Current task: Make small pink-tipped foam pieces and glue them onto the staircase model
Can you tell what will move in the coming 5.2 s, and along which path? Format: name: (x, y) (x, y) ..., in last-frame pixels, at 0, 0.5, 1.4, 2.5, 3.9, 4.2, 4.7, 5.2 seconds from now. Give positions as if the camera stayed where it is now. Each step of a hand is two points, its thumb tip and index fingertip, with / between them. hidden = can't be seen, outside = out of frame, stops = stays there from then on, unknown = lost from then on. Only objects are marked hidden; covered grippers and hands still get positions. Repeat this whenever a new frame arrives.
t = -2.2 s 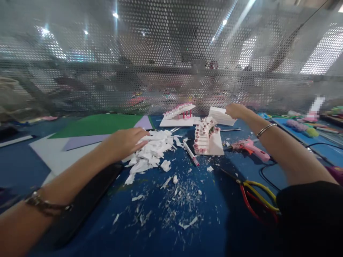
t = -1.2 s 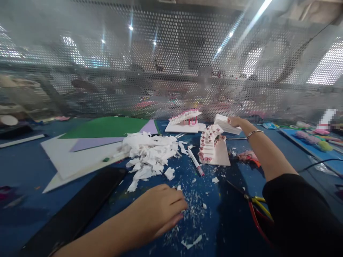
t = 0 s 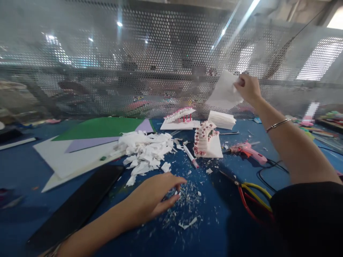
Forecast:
white tissue sheet: (225, 91) (195, 149) (188, 201) (184, 198) (186, 202) (206, 229) (199, 213) (210, 229)
left hand: (178, 195)/(185, 184) (190, 168)/(179, 131) (188, 186)/(189, 169) (172, 193)/(179, 192) (194, 203)/(189, 207) (194, 232)/(190, 226) (198, 227)/(197, 223) (206, 234)/outside
right hand: (236, 84)/(239, 85) (205, 138)/(220, 141) (200, 167)/(188, 161) (195, 198)/(195, 188) (199, 203)/(200, 198) (211, 229)/(216, 226) (212, 207)/(213, 211) (218, 216)/(224, 222)

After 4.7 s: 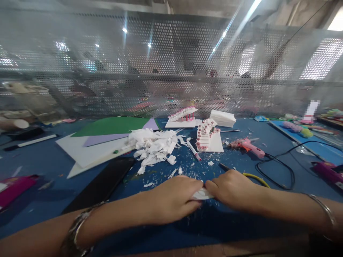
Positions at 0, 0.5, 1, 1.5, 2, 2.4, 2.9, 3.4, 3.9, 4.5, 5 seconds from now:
white tissue sheet: (202, 194) (210, 203) (221, 200) (201, 140) (199, 135) (200, 135) (208, 144) (210, 150) (210, 149) (212, 152) (193, 152)
red and yellow handled scissors: (248, 177) (248, 177) (248, 177) (243, 180) (240, 177) (208, 178) (208, 179) (215, 183) (217, 183) (215, 185) (216, 180)
left hand: (200, 203)/(200, 202) (207, 204)/(200, 223) (205, 200)/(192, 216) (192, 158)/(193, 168) (191, 156)/(193, 166) (188, 156)/(190, 164) (193, 163)/(188, 178) (198, 166)/(201, 179) (198, 166)/(200, 179) (199, 170)/(200, 182) (196, 170)/(200, 177)
right hand: (213, 190)/(214, 193) (217, 195)/(223, 200) (239, 191)/(245, 198) (250, 186)/(252, 186) (231, 190)/(234, 173) (205, 208)/(208, 173) (200, 195)/(209, 177) (203, 189)/(216, 188) (204, 184)/(218, 189) (204, 196)/(213, 189) (205, 185)/(221, 188)

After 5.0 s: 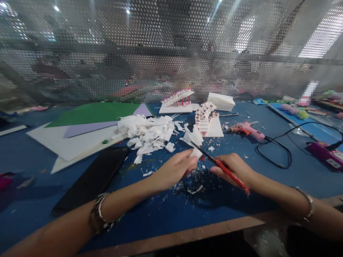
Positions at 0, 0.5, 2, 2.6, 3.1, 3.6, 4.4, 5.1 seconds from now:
red and yellow handled scissors: (222, 167) (226, 161) (223, 174) (224, 175) (228, 162) (241, 158) stops
narrow white tissue strip: hidden hidden hidden hidden (199, 180) (197, 166) (206, 165) (201, 163)
left hand: (199, 157)/(202, 163) (191, 147)/(197, 154) (200, 158)/(204, 170) (202, 161)/(202, 173) (202, 170)/(198, 189) (207, 176)/(203, 171) (206, 164)/(202, 164) (203, 166)/(202, 164)
right hand: (209, 171)/(224, 172) (218, 174)/(218, 162) (207, 178)/(221, 175) (207, 180)/(219, 175) (218, 163)/(230, 163) (231, 151)/(233, 150) (211, 172)/(206, 163) (210, 167)/(210, 164)

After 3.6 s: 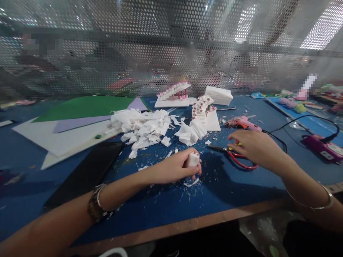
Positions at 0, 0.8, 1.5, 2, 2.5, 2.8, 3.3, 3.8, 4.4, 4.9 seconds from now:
narrow white tissue strip: (193, 160) (202, 159) (197, 156) (192, 166) (201, 166) (201, 166) (200, 167) (201, 167) (204, 166) (203, 170)
left hand: (202, 169)/(199, 164) (201, 158)/(197, 158) (199, 160)/(197, 158) (174, 162)/(178, 168) (199, 200)/(204, 174) (201, 198)/(205, 175) (204, 202)/(209, 174) (204, 193)/(208, 177) (206, 182)/(204, 173) (206, 172)/(203, 177)
right hand: (228, 145)/(230, 143) (207, 166)/(202, 157) (205, 160)/(206, 158) (214, 171)/(210, 173) (214, 170)/(210, 173) (210, 169)/(212, 170) (210, 167)/(211, 168) (213, 166)/(212, 169) (210, 170)/(209, 171) (208, 171)/(209, 171)

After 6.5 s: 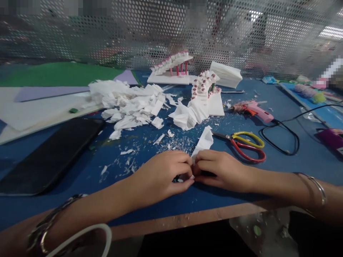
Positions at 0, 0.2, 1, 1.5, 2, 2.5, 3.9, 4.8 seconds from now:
left hand: (193, 179)/(189, 183) (191, 177)/(188, 182) (188, 182)/(186, 178) (188, 178)/(185, 178) (188, 174)/(185, 178) (193, 176)/(189, 179) (193, 166)/(192, 170) (196, 157)/(197, 162)
right hand: (197, 181)/(195, 178) (198, 178)/(197, 177) (197, 178)/(196, 178) (194, 181)/(196, 179) (199, 178)/(203, 179) (198, 181)/(200, 177) (201, 167)/(200, 166) (202, 163)/(198, 162)

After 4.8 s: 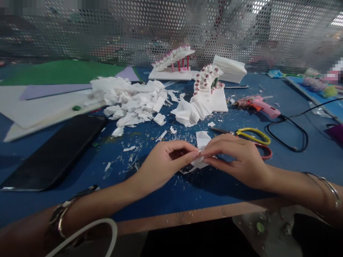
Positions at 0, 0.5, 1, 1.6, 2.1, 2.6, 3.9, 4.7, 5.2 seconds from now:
narrow white tissue strip: (202, 148) (201, 149) (202, 151) (204, 153) (205, 153) (205, 158) (210, 156) (206, 162) (205, 163)
left hand: (200, 154)/(200, 158) (201, 157)/(201, 160) (206, 162)/(204, 163) (200, 153)/(202, 155) (201, 155)/(203, 159) (200, 155)/(202, 160) (204, 162)/(205, 163) (203, 158)/(204, 159) (202, 159)/(202, 162)
right hand: (205, 160)/(201, 158) (205, 156)/(205, 157) (206, 159)/(207, 159) (209, 161)/(201, 158) (214, 163)/(204, 158) (209, 164)/(201, 162) (208, 160)/(211, 160) (208, 161)/(210, 160) (210, 161)/(209, 162)

